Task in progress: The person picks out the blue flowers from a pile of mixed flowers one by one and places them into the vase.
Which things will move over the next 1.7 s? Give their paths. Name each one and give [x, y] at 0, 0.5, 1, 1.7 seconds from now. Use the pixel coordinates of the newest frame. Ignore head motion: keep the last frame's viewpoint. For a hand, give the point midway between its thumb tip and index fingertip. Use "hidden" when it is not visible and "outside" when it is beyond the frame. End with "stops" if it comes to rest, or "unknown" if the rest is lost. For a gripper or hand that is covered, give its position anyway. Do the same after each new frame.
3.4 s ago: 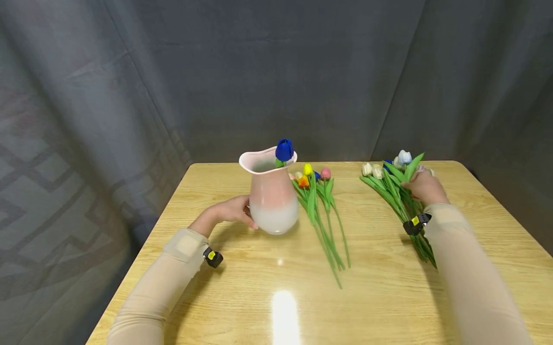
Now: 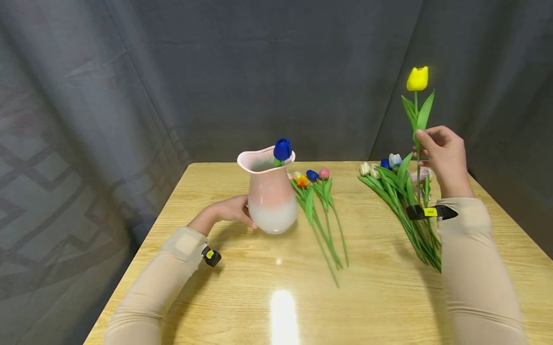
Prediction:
bright yellow tulip: [418, 145] [423, 173] [417, 189] [418, 193]
right hand: [425, 134] [428, 164] [424, 183] [427, 193]

